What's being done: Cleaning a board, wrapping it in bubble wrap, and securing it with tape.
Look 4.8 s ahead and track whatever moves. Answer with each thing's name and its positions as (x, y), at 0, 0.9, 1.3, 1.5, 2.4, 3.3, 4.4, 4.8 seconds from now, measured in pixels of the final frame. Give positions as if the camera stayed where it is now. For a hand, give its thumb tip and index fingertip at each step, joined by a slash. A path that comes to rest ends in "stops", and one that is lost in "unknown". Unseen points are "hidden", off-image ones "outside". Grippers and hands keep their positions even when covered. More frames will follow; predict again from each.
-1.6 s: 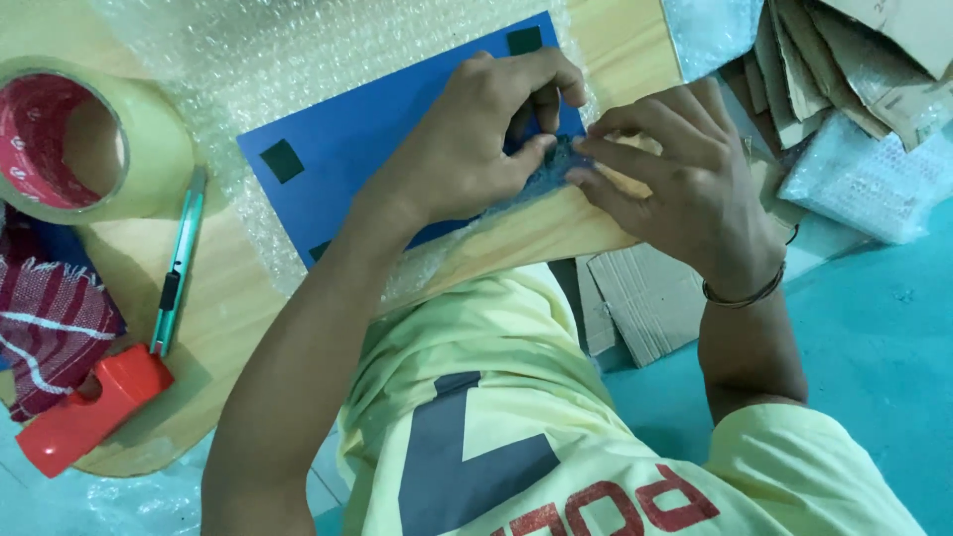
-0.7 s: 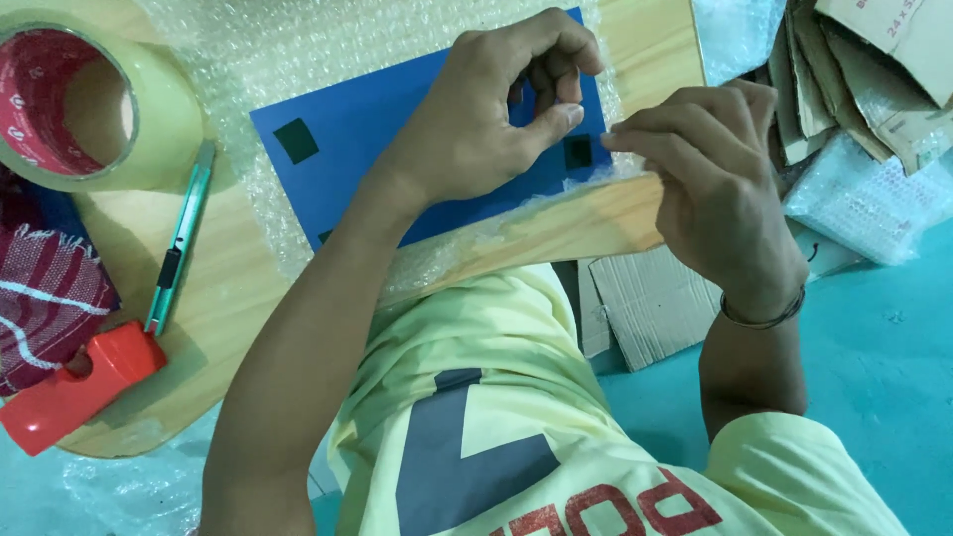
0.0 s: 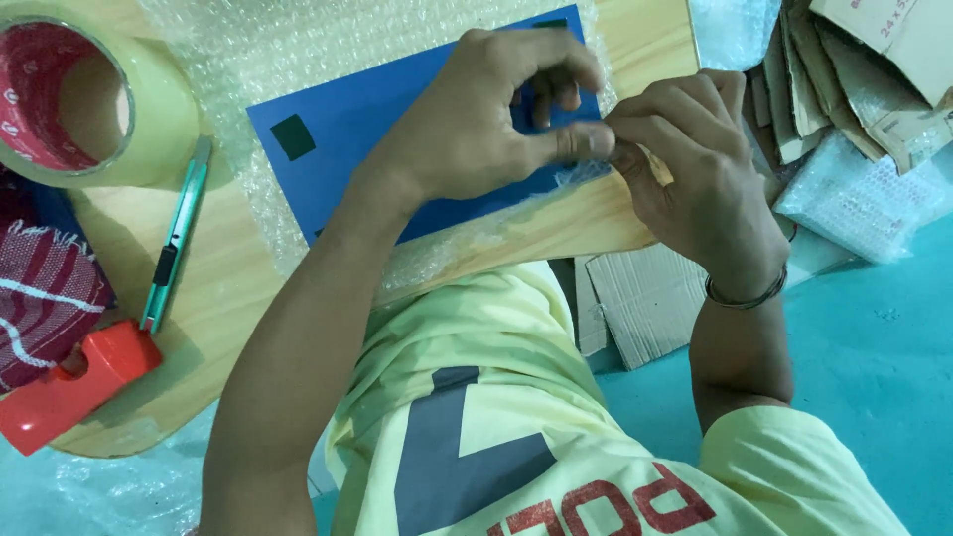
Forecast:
bubble wrap sheet: (325, 37) (328, 37) (323, 36) (330, 39) (326, 54) (310, 67) (293, 71) (281, 77)
left hand: (617, 155)/(601, 96) (556, 163)/(547, 157) (560, 167)/(535, 161) (559, 170)/(533, 161) (550, 239)/(531, 155) (498, 204)/(515, 189) (546, 195)/(520, 150) (509, 158)/(508, 155)
right hand: (612, 144)/(608, 137) (590, 170)/(578, 137) (588, 170)/(591, 151) (593, 164)/(598, 154) (590, 144)/(596, 141) (544, 174)/(554, 177) (563, 154)/(554, 122) (562, 168)/(553, 117)

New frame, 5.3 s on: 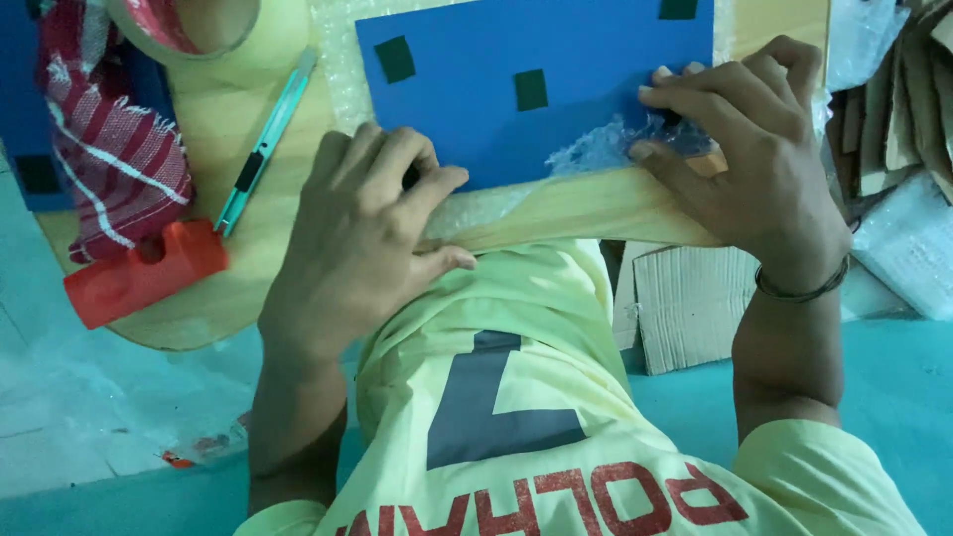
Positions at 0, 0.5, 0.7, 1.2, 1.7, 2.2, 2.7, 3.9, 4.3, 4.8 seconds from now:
red tape dispenser: (147, 275) (147, 275) (147, 275) (147, 275) (147, 275) (147, 275) (147, 275) (208, 306) (283, 287) (303, 274)
bubble wrap sheet: (345, 52) (322, 54) (312, 65) (321, 71) (322, 75) (320, 80) outside (318, 20) stops
left hand: (470, 256)/(463, 172) (441, 179)/(437, 155) (452, 186)/(430, 149) (452, 189)/(405, 204) (444, 212)/(455, 221) (453, 201)/(456, 185) (454, 199)/(462, 197) (238, 335)/(124, 309) (298, 290)/(224, 274) (305, 267)/(257, 247)
right hand: (630, 142)/(647, 95) (642, 135)/(646, 101) (625, 139)/(636, 134) (499, 230)/(533, 187) (502, 196)/(527, 167) (520, 170)/(550, 155) (607, 137)/(620, 105) (413, 276)/(417, 244) (346, 323)/(344, 261) (372, 287)/(383, 280)

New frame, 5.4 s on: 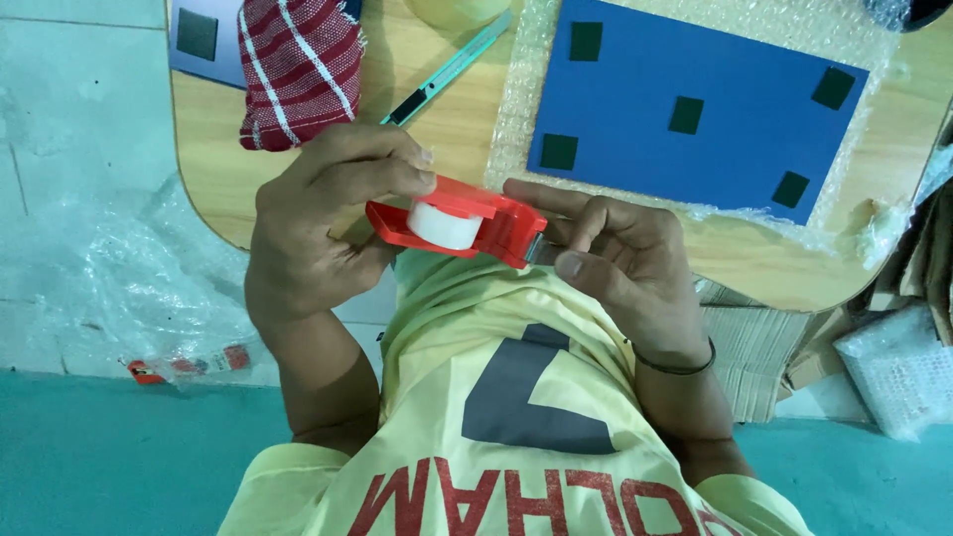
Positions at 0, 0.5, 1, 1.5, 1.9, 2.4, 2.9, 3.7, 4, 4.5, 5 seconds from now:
red tape dispenser: (459, 220) (454, 222) (464, 236) (471, 240) (471, 240) (470, 241) (444, 242) (251, 157) (271, 170) (293, 174) (295, 156)
left hand: (417, 235)/(423, 186) (415, 237)/(414, 189) (436, 236)/(417, 194) (449, 245)/(426, 201) (446, 254)/(426, 204) (439, 255)/(423, 204) (412, 246)/(397, 192) (266, 195)/(173, 124) (281, 219)/(199, 146) (289, 222)/(234, 125) (545, 284)/(535, 154)
right hand: (566, 268)/(580, 270) (545, 261)/(576, 266) (546, 279)/(571, 276) (555, 283)/(573, 277) (554, 280)/(575, 281) (552, 278)/(573, 277) (545, 281)/(571, 284) (568, 243)/(558, 234) (580, 244)/(574, 231) (592, 239)/(597, 218) (568, 266)/(657, 218)

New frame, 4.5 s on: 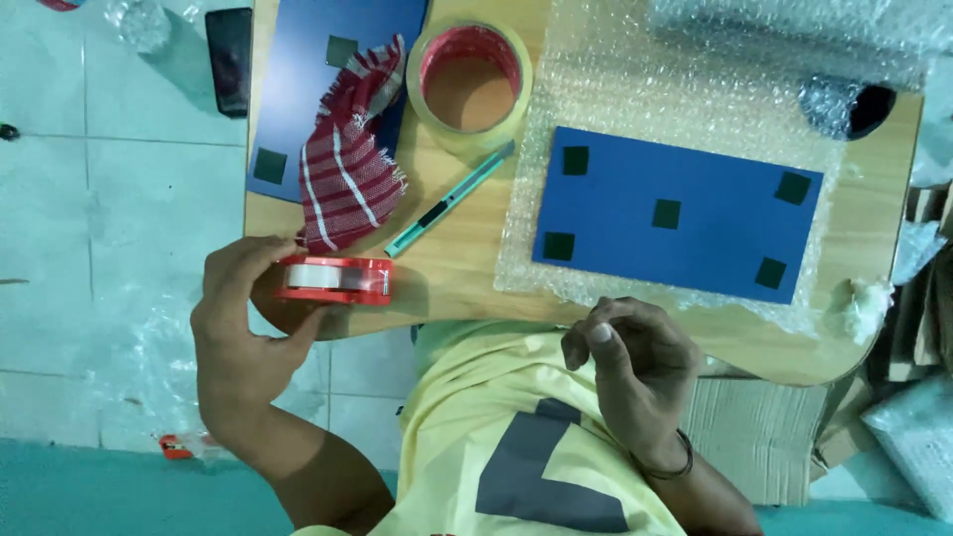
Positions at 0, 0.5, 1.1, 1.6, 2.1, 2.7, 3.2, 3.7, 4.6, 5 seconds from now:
left hand: (327, 318)/(289, 245) (555, 383)/(541, 273) (519, 333)/(511, 332) (567, 316)/(557, 299) (563, 247)/(560, 241) (528, 225)/(544, 235) (536, 212)/(551, 174) (538, 200)/(558, 167) (532, 206)/(564, 179) (530, 219)/(570, 190)
right hand: (597, 333)/(600, 313) (577, 356)/(655, 313) (603, 372)/(656, 362) (589, 287)/(598, 270) (605, 264)/(601, 227) (603, 246)/(602, 225) (593, 237)/(611, 213) (598, 236)/(620, 204) stops

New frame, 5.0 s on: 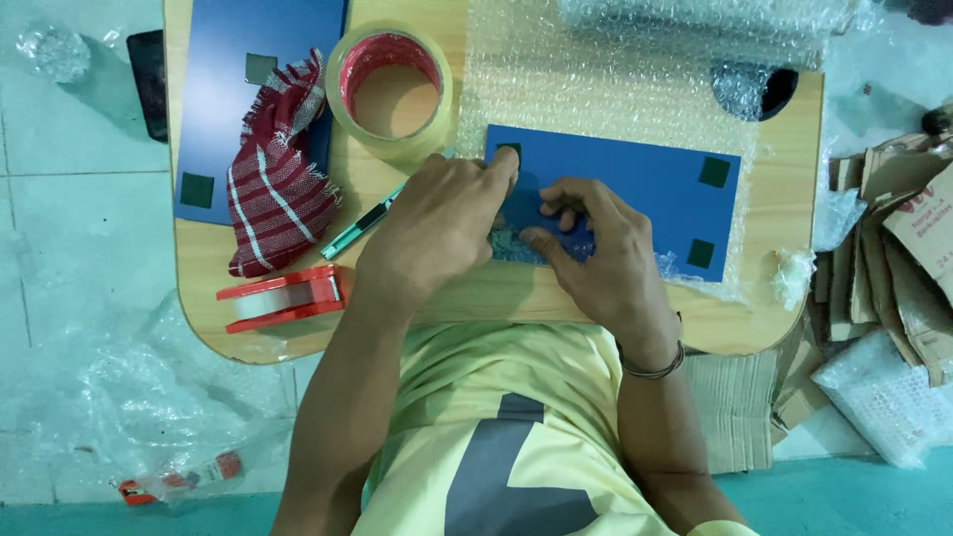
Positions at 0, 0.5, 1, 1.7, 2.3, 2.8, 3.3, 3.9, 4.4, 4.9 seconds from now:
red tape dispenser: (281, 299) (281, 299) (281, 299) (403, 319) (412, 303) (425, 310) (455, 304) (285, 288) (304, 309) (304, 309)
left hand: (468, 218)/(502, 185) (466, 181)/(442, 162) (304, 337)/(232, 234) (365, 337)/(384, 285) (365, 315)/(388, 264) (377, 314)/(393, 264) (408, 320)/(416, 263) (253, 332)/(218, 255) (254, 347)/(206, 241) (575, 315)/(588, 294)
right hand: (525, 229)/(546, 194) (527, 241)/(545, 200) (531, 234)/(552, 235) (444, 349)/(454, 299) (493, 340)/(513, 346) (502, 350)/(516, 343) (524, 346)/(537, 337) (598, 314)/(598, 300) (593, 330)/(707, 260) (558, 350)/(665, 279)

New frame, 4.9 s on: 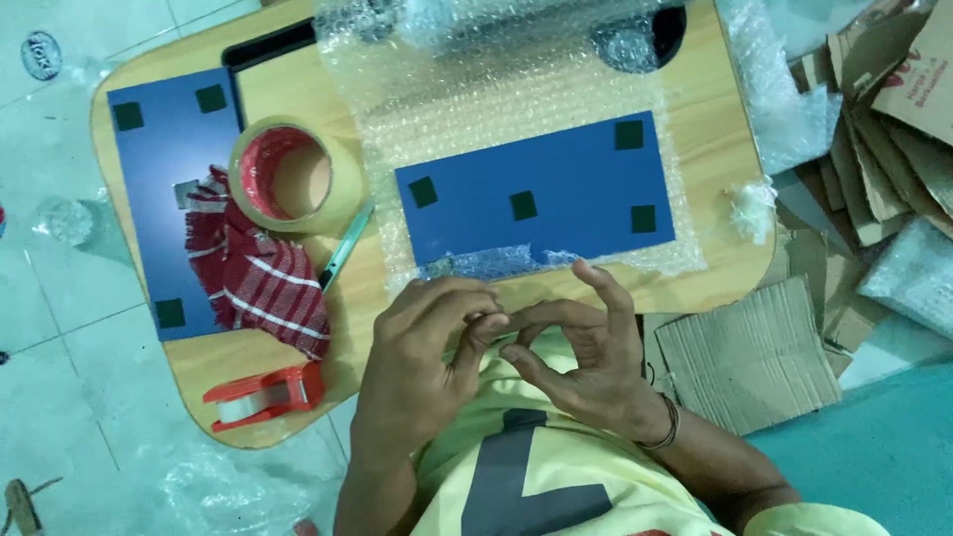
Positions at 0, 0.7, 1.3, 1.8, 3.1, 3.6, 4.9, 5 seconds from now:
red tape dispenser: (264, 396) (264, 396) (264, 396) (264, 396) (264, 396) (264, 396) (415, 346) (421, 346)
left hand: (498, 329)/(498, 308) (500, 257)/(506, 254) (505, 248)/(513, 239) (506, 241)/(487, 218) (499, 259)/(492, 222) (330, 416)/(254, 385) (379, 370)/(368, 335) (377, 366)/(371, 328)
right hand: (514, 358)/(582, 260) (541, 256)/(556, 233) (535, 258)/(556, 240) (535, 261)/(555, 238) (537, 260)/(552, 238) (627, 236)/(609, 223) (463, 385)/(482, 360) (479, 372)/(498, 364)

